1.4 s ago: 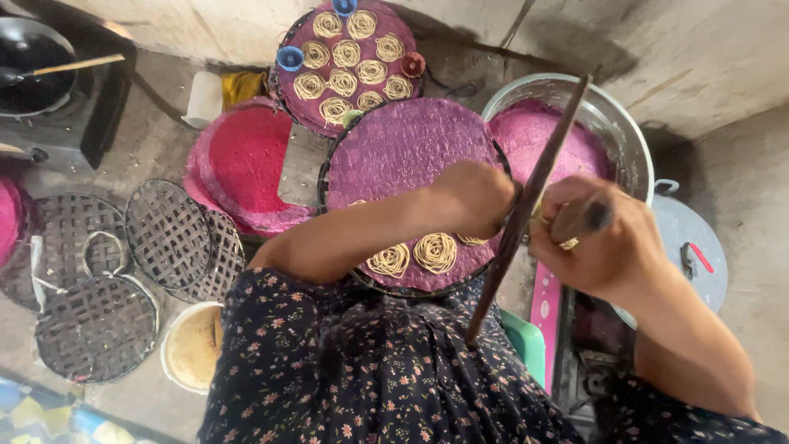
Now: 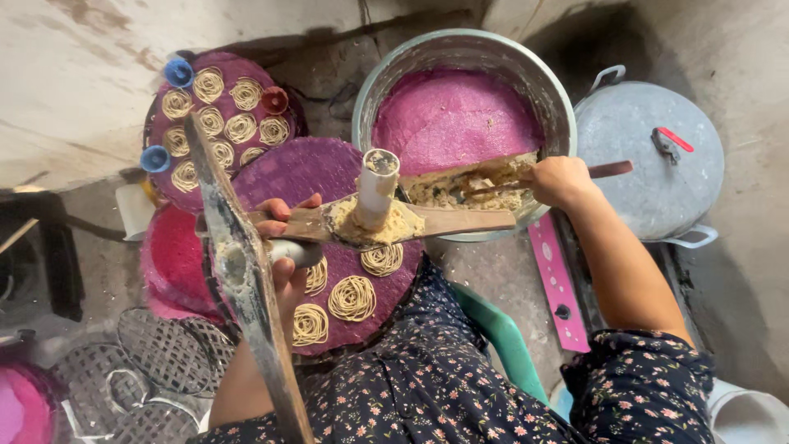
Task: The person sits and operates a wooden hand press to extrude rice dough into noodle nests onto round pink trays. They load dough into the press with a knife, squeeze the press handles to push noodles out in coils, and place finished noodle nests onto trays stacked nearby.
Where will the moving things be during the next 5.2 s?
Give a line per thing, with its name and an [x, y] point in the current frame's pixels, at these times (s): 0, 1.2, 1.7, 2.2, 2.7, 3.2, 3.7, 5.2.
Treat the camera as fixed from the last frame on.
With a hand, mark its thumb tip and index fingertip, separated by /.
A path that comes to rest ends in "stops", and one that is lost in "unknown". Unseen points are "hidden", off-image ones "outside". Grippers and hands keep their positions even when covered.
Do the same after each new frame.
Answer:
wooden press half with metal barrel: [237, 264] [220, 247] [201, 259] [208, 260] [217, 264] [396, 197] [455, 180] [446, 163]
wooden press half with white plunger: [376, 222] [355, 211] [341, 220] [347, 222] [357, 237] [431, 252] [441, 221] [437, 207]
long knife with brown wooden handle: [555, 178] [483, 161] [498, 160] [487, 183] [513, 192] [545, 141] [545, 123] [557, 133]
left hand: [290, 264]/[280, 229] [275, 249]/[262, 219] [256, 255]/[248, 225] [264, 259]/[255, 228] [277, 266]/[265, 237] [407, 220]/[402, 194] [438, 195]/[435, 190] [436, 178]/[427, 166]
right hand: [541, 183]/[538, 187] [471, 166]/[486, 171] [482, 171]/[481, 173] [461, 194]/[466, 195] [483, 204]/[479, 199] [557, 162]/[549, 146] [505, 181]/[487, 161] [526, 143]/[537, 142]

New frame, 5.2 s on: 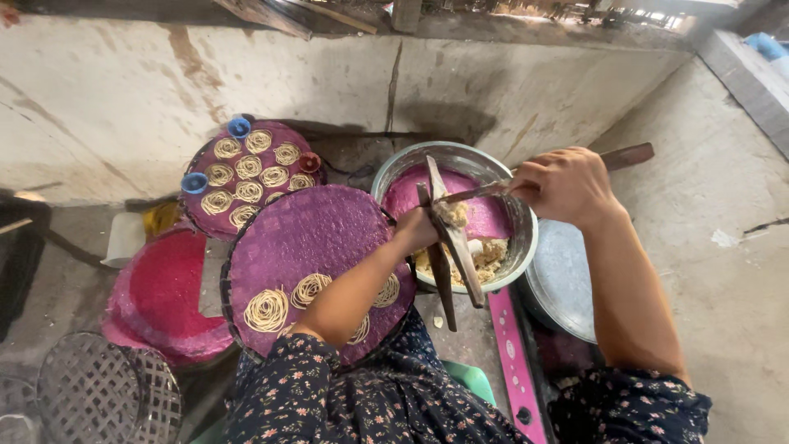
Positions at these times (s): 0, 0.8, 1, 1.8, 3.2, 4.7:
wooden press half with metal barrel: [450, 222] [443, 215] [451, 224] [453, 218] [433, 208] [325, 255]
wooden press half with white plunger: [438, 257] [438, 252] [441, 261] [443, 255] [436, 247] [404, 241]
long knife with brown wooden handle: [542, 178] [557, 195] [550, 193] [556, 194] [499, 249] hidden
left hand: [441, 232]/[434, 223] [436, 228]/[434, 218] [443, 238]/[439, 229] [449, 234]/[441, 223] [433, 213]/[430, 207] [340, 277]/[348, 234]
right hand: [523, 182]/[530, 182] [535, 203]/[545, 195] [520, 205]/[527, 198] [523, 208]/[527, 199] [489, 243]/[497, 234] [391, 284]/[414, 210]

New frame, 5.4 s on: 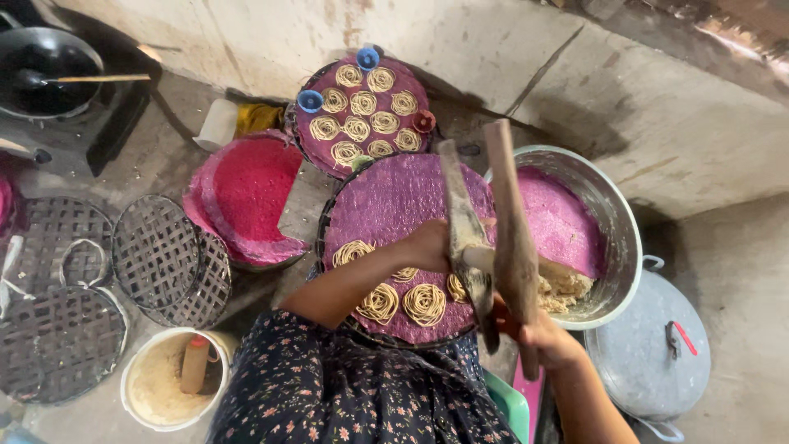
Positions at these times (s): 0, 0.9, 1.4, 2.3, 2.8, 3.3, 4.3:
wooden press half with metal barrel: [466, 244] [472, 237] [473, 241] [476, 256] [487, 246] [436, 229] [310, 266]
wooden press half with white plunger: [515, 253] [510, 236] [513, 246] [517, 274] [512, 263] [460, 249] [270, 240]
left hand: [456, 274]/[475, 239] [438, 110]/[462, 127] [427, 108]/[453, 131] [472, 175]/[497, 191] [461, 228]/[456, 238] [449, 262]/[451, 229] [336, 251]/[334, 235]
right hand: [518, 336]/[501, 267] [541, 295]/[504, 279] [547, 319]/[521, 290] [537, 345]/[517, 313] [517, 333]/[510, 303] [478, 337]/[473, 295] [499, 291]/[506, 294]

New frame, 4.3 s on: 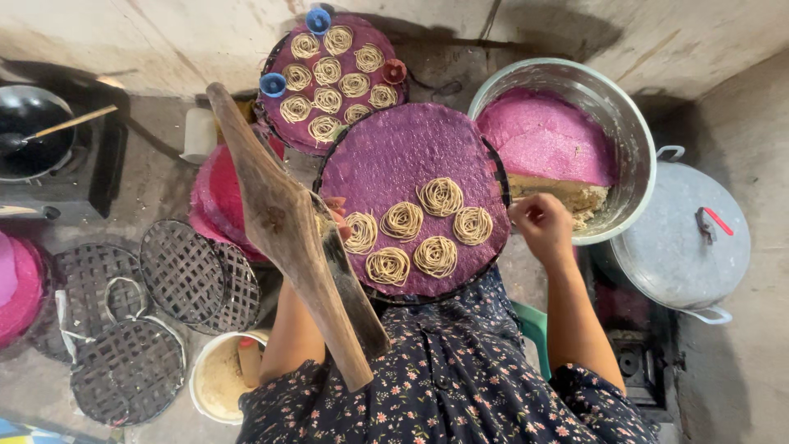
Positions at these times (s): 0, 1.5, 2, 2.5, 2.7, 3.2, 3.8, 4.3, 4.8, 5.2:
wooden press half with metal barrel: [323, 234] [360, 235] [364, 229] [347, 243] [353, 240] [409, 192] [486, 243] [489, 244] [477, 235] [482, 261]
wooden press half with white plunger: [279, 220] [319, 211] [322, 202] [304, 228] [312, 221] [453, 180] [529, 233] [525, 238] [519, 240] [525, 270]
left hand: [343, 213]/[337, 199] [370, 209]/[364, 191] [378, 205]/[371, 186] [357, 221]/[348, 200] [360, 220]/[351, 198] [428, 213]/[414, 184] [422, 104]/[479, 86] [407, 121]/[457, 102] [388, 111]/[442, 95] [402, 139]/[454, 132]
right hand: [512, 210]/[521, 211] [495, 259]/[490, 263] [477, 264]/[480, 261] [436, 203]/[440, 197] [436, 203]/[440, 200] [507, 260]/[454, 235] [578, 285]/[522, 283] [576, 292]/[550, 298] [571, 301]/[551, 287] [575, 329]/[555, 317]

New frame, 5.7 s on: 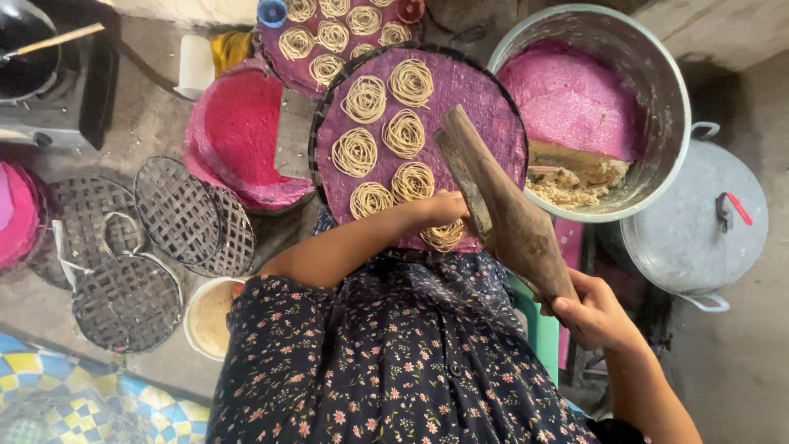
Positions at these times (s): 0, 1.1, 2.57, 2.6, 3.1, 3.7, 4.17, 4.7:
wooden press half with metal barrel: [481, 216] [488, 145] [492, 164] [493, 163] [507, 147] [499, 173] [503, 195] [518, 190]
wooden press half with white plunger: [520, 234] [520, 139] [512, 158] [513, 157] [526, 139] [534, 172] [527, 190] [544, 192]
left hand: [477, 208]/[479, 213] outside [413, 19]/[487, 31] [434, 35]/[494, 59] [487, 123]/[480, 137] outside [451, 41]/[502, 37] [458, 32]/[510, 23]
right hand: [560, 302]/[540, 282] [555, 185]/[536, 200] [553, 218]/[542, 205] [553, 217]/[541, 204] [558, 201]/[546, 203] [576, 230]/[550, 238] [561, 234]/[548, 250] [580, 248]/[575, 231]

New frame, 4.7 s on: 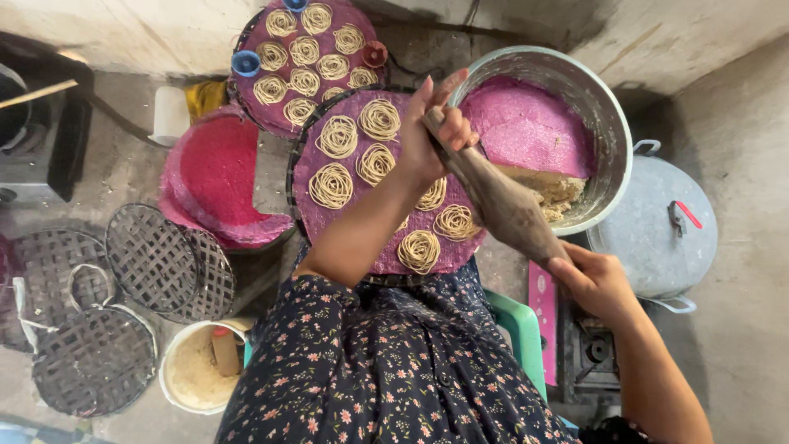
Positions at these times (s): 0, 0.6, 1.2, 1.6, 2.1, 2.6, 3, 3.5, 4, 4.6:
wooden press half with metal barrel: [488, 212] [488, 223] [501, 211] [525, 194] [373, 197] [303, 229] [325, 234] [323, 237] [311, 239] [438, 206]
wooden press half with white plunger: [512, 212] [510, 225] [518, 207] [545, 190] [381, 186] [264, 218] [287, 217] [288, 226] [278, 228] [428, 183]
round woven tray with purple liner: [388, 185] [388, 185] [388, 185] [388, 185] [388, 185] [401, 187] stops
left hand: [421, 76]/[465, 67] [422, 90]/[479, 90] [488, 176]/[493, 205] [472, 222]/[470, 195] [405, 189]/[390, 177] [306, 195]/[293, 185] [331, 203]/[319, 190] [332, 215]/[320, 200] [326, 223]/[315, 207] [431, 207]/[423, 198]
right hand: [551, 261]/[544, 247] [548, 278]/[543, 262] [549, 263]/[543, 253] [566, 250]/[558, 249] [480, 210]/[469, 197] [493, 198]/[488, 206] [445, 271]/[435, 277] [436, 203]/[432, 194] [415, 193]/[410, 187] [416, 181]/[417, 146]

